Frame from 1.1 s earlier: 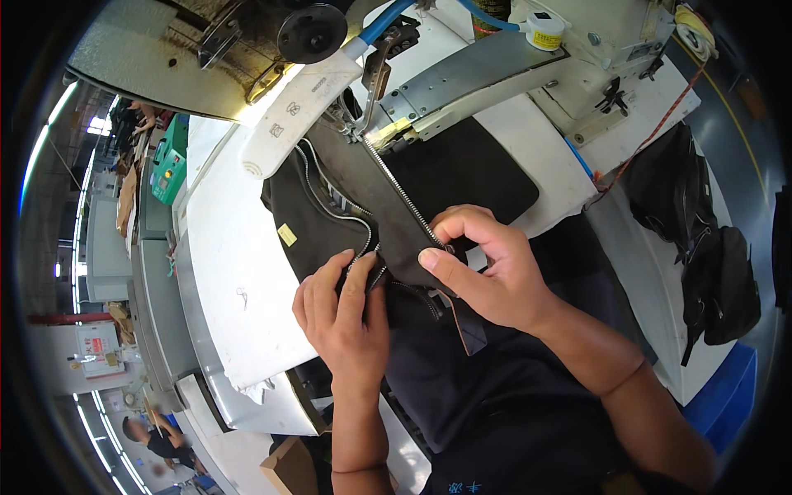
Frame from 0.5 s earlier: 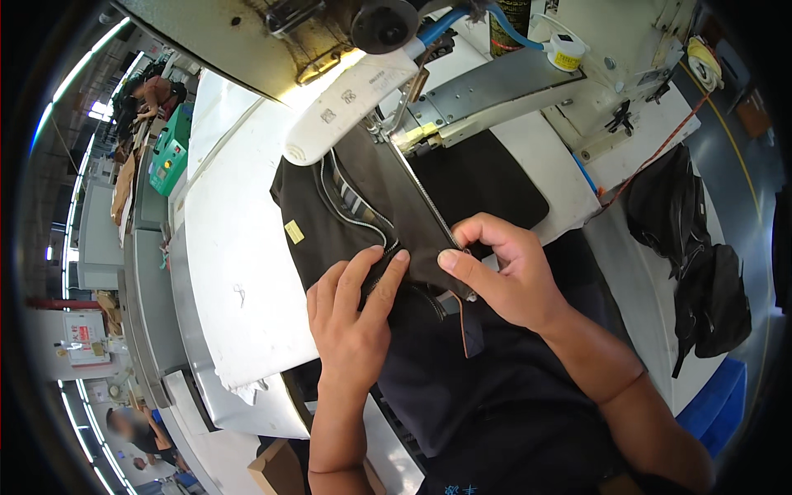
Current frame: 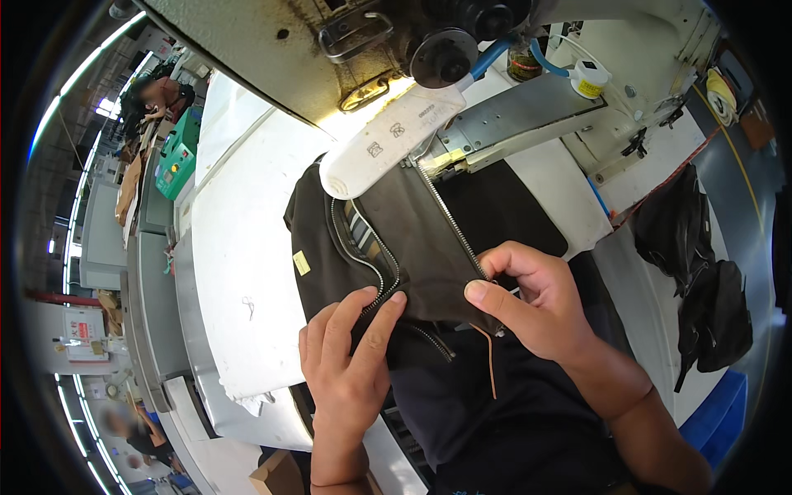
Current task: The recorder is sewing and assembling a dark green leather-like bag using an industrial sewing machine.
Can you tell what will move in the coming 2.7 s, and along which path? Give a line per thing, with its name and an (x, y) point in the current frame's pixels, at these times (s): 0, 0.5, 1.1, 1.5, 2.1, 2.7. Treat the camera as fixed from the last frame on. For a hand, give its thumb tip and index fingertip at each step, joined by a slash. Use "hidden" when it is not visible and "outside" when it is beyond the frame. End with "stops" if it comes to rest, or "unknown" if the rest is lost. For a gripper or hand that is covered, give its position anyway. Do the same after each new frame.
dark green zippered bag: (394, 245) (386, 239) (390, 246) (385, 247) (377, 242) (369, 233)
left hand: (377, 331)/(396, 296) (376, 320)/(393, 283) (360, 326)/(372, 299) (345, 330)/(356, 308) (348, 309)/(356, 292) (341, 281)/(346, 263)
right hand: (471, 290)/(482, 293) (463, 280)/(476, 281) (456, 284)/(471, 287) (454, 286)/(470, 288) (448, 262)/(462, 270) (434, 226)/(442, 237)

